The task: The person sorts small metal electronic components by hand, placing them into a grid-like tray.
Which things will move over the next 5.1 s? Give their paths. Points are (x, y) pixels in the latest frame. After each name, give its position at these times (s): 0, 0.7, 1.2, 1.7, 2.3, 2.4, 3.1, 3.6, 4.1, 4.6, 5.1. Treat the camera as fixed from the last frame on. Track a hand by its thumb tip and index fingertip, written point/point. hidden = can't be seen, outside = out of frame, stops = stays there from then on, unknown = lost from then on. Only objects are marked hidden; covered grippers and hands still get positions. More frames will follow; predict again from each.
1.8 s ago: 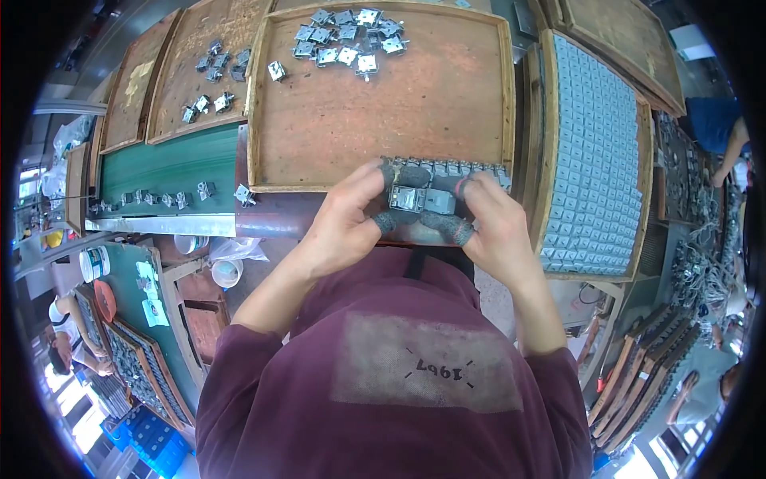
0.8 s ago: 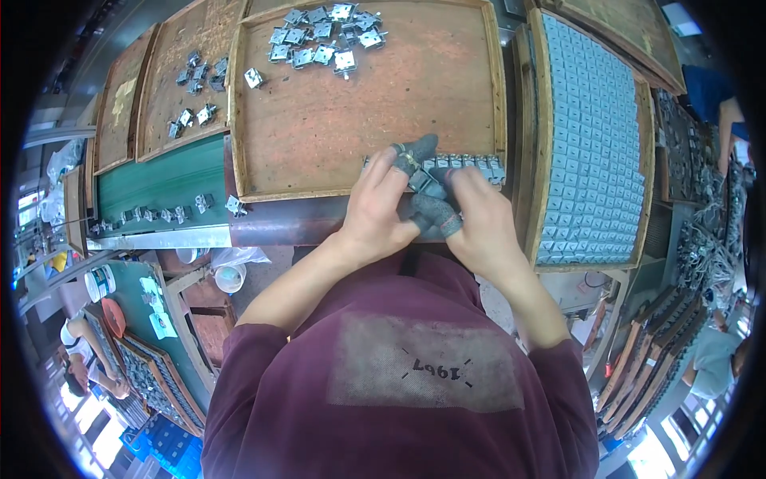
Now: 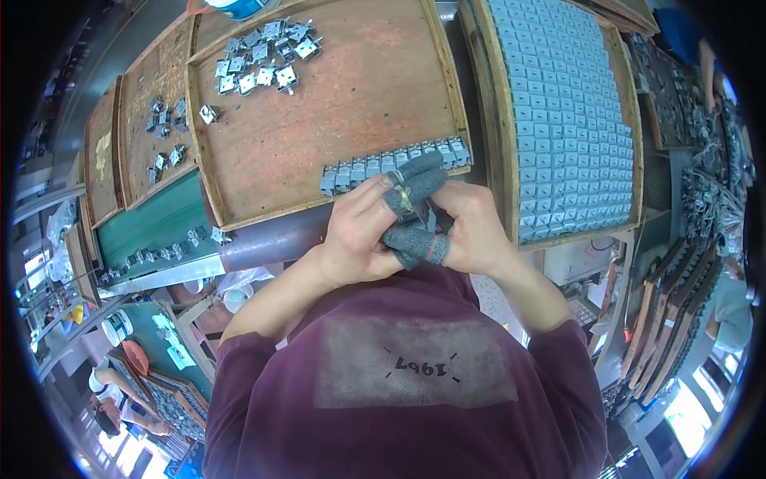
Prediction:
metal switch body: (421, 213) (293, 178) (314, 185) stops
metal switch body: (219, 235) hidden hidden (202, 230) (221, 205) (247, 199) (316, 214) (355, 202) (376, 203) (304, 170) (295, 189)
grey square cover: hidden hidden hidden (527, 123) (392, 181) (377, 193) (370, 200) (385, 196) (396, 208) hidden hidden
left hand: (422, 240)/(427, 179) (277, 198)/(296, 173) (229, 215)/(221, 195) (226, 232)/(224, 226) (236, 209)/(234, 173) (265, 201)/(266, 155) (335, 221)/(333, 183) (354, 227)/(363, 176) (394, 226)/(382, 174) (320, 194)/(316, 151) (286, 202)/(307, 174)
right hand: (400, 238)/(416, 207) (621, 126)/(625, 127) (647, 113)/(646, 114) (524, 121)/(523, 106) (386, 197)/(390, 150) (372, 212)/(374, 164) (386, 214)/(386, 184) (406, 206)/(393, 184) (385, 221)/(392, 193) (559, 136)/(562, 123) (626, 137)/(625, 136)

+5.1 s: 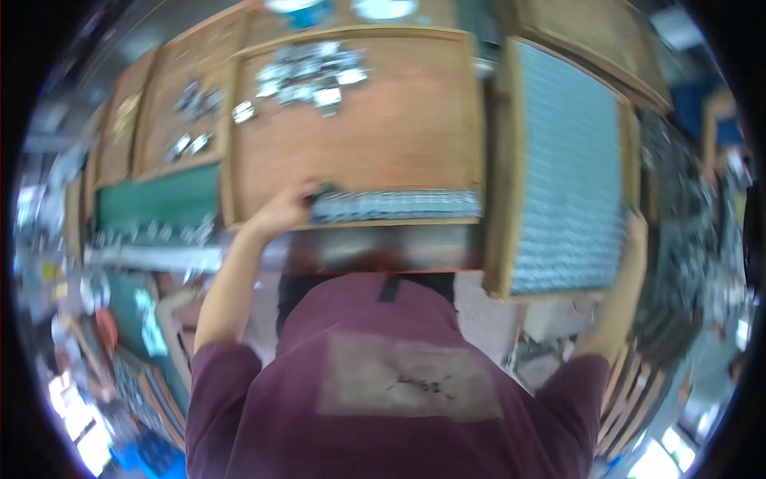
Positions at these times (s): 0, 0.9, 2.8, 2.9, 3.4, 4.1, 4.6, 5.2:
metal switch body: (214, 216) (229, 195) (402, 224) (403, 220) (414, 249) (284, 199) (309, 204) (309, 204)
metal switch body: hidden (207, 227) (207, 227) (207, 227) (207, 227) hidden hidden (205, 187)
grey square cover: hidden (489, 196) (416, 227) (414, 223) (423, 252) hidden hidden hidden
left hand: (304, 213)/(329, 191) (248, 200)/(245, 182) (388, 244)/(407, 208) (387, 246)/(402, 202) (416, 267)/(420, 220) (266, 209)/(286, 182) (213, 205)/(206, 193) (212, 198)/(209, 177)
right hand: (626, 210)/(624, 209) (493, 188)/(495, 170) (421, 242)/(423, 223) (424, 240)/(419, 218) (403, 262)/(417, 238) (616, 210)/(620, 212) (649, 211)/(650, 208) (489, 193)/(493, 171)

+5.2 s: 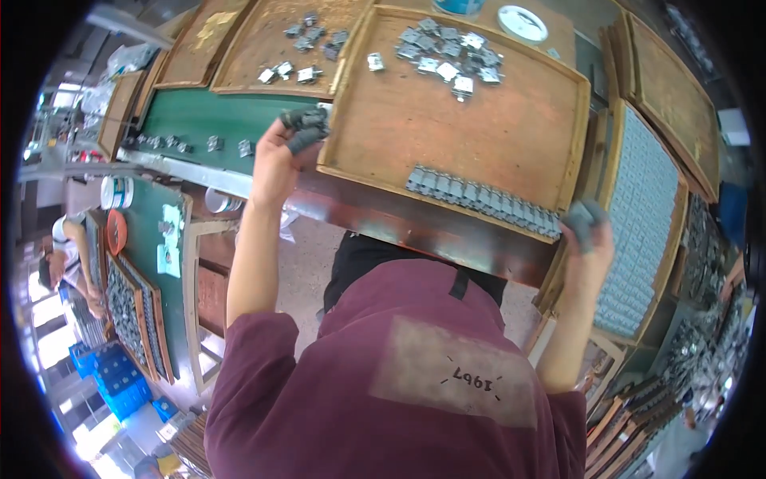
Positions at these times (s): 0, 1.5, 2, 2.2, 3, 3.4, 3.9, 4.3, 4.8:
metal switch body: (311, 120) (520, 252) (383, 145) (383, 167) (399, 172) stops
metal switch body: hidden hidden hidden hidden hidden (277, 116) (504, 209) (512, 221) (516, 218)
grey square cover: (578, 219) (513, 258) hidden hidden hidden hidden hidden hidden hidden
grey square cover: hidden hidden hidden hidden (611, 245) (559, 219) (514, 224) (519, 230) (521, 228)
left hand: (311, 136)/(312, 114) (502, 270)/(529, 228) (356, 159)/(376, 130) (353, 171)/(381, 154) (261, 149)/(253, 144) (271, 125)/(277, 111) (483, 222)/(495, 188) (483, 236)/(515, 210) (494, 231)/(511, 200)
right hand: (579, 219)/(584, 202) (493, 260)/(504, 243) (655, 285)/(658, 285) (645, 283)/(644, 288) (615, 242)/(617, 231) (560, 211)/(562, 198) (510, 233)/(531, 217) (520, 241)/(534, 225) (520, 242)/(532, 226)

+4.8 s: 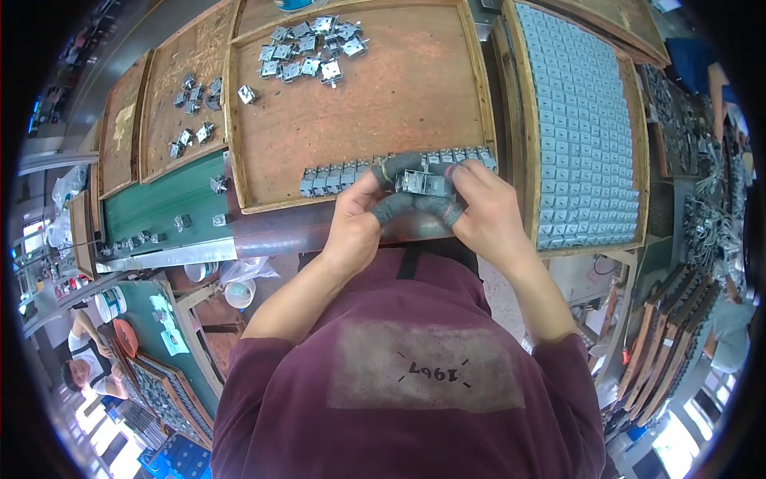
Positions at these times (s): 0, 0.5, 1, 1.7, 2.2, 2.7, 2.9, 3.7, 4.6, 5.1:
metal switch body: (414, 182) (407, 186) (388, 189) (301, 178) stops
metal switch body: (219, 184) (219, 184) (219, 184) (219, 184) (222, 177) (314, 188) (360, 202) (470, 219) (302, 171) (295, 143)
grey square cover: (437, 186) (423, 196) hidden hidden hidden hidden hidden hidden hidden hidden
grey square cover: hidden hidden hidden hidden (576, 153) (394, 192) (397, 202) hidden hidden hidden
left hand: (407, 202)/(413, 163) (417, 212)/(407, 154) (375, 205)/(377, 173) (282, 191)/(295, 167) (226, 181)/(216, 172) (327, 195)/(317, 163) (359, 216)/(359, 179) (460, 238)/(474, 199) (326, 184)/(303, 156) (281, 156)/(290, 132)
right hand: (444, 200)/(447, 179) (414, 211)/(430, 183) (486, 188)/(494, 169) (640, 185)/(640, 185) (578, 150)/(579, 135) (393, 204)/(396, 179) (403, 211)/(410, 185) (463, 235)/(476, 213) (396, 212)/(404, 197) (572, 200)/(569, 199)

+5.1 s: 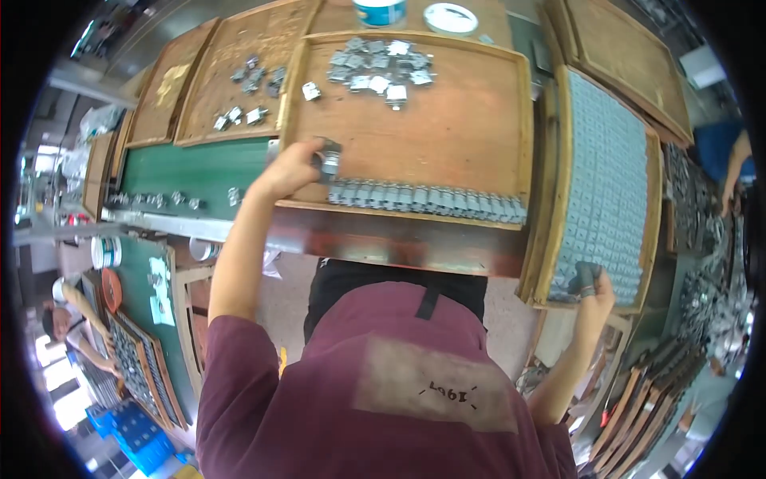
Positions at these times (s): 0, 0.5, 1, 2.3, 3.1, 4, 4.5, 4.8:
metal switch body: (329, 162) (296, 177) hidden (324, 191) stops
metal switch body: (203, 210) (203, 210) (203, 210) (392, 247) (461, 240) (305, 161) (319, 182) (316, 188)
grey square cover: hidden hidden hidden (436, 255) (467, 245) hidden hidden hidden
left hand: (313, 171)/(327, 150) (283, 188)/(305, 170) (348, 193)/(337, 164) (395, 255)/(406, 217) (451, 265)/(462, 216) (305, 175)/(305, 143) (307, 185)/(320, 172) (303, 193)/(320, 171)
right hand: (582, 269)/(579, 267) (641, 282)/(643, 281) (647, 273)/(648, 273) (427, 264)/(446, 239) (468, 256)/(477, 242) (634, 273)/(638, 269) (646, 279)/(645, 282) (649, 262)/(651, 255)

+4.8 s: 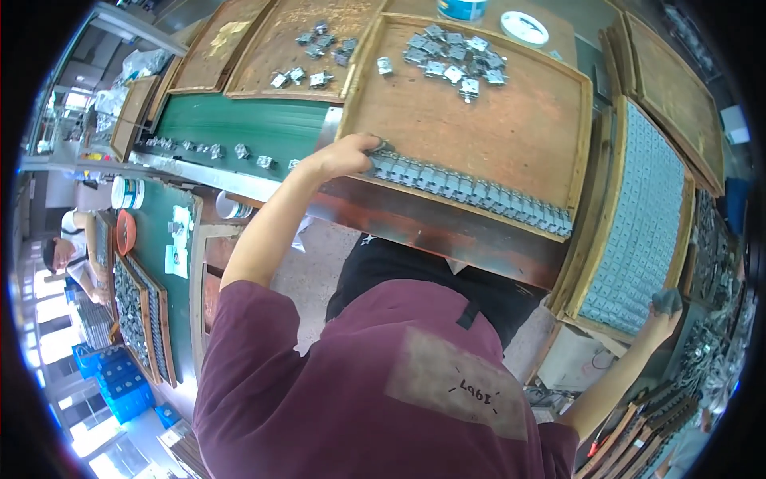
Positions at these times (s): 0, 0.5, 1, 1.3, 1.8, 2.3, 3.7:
metal switch body: (266, 162) (269, 157) (460, 199) (500, 239) (516, 249) (503, 258) (342, 150)
grey square cover: (664, 301) (615, 266) (495, 243) (509, 253) (517, 256) (501, 268) hidden
left hand: (362, 165)/(382, 147) (273, 157)/(262, 151) (445, 209)/(453, 174) (486, 251)/(502, 224) (497, 263)/(516, 232) (490, 278)/(513, 232) (322, 157)/(342, 143)
right hand: (668, 303)/(671, 297) (616, 260)/(620, 248) (486, 253)/(501, 232) (502, 259)/(522, 243) (514, 262)/(529, 251) (484, 274)/(497, 259) (647, 319)/(651, 322)

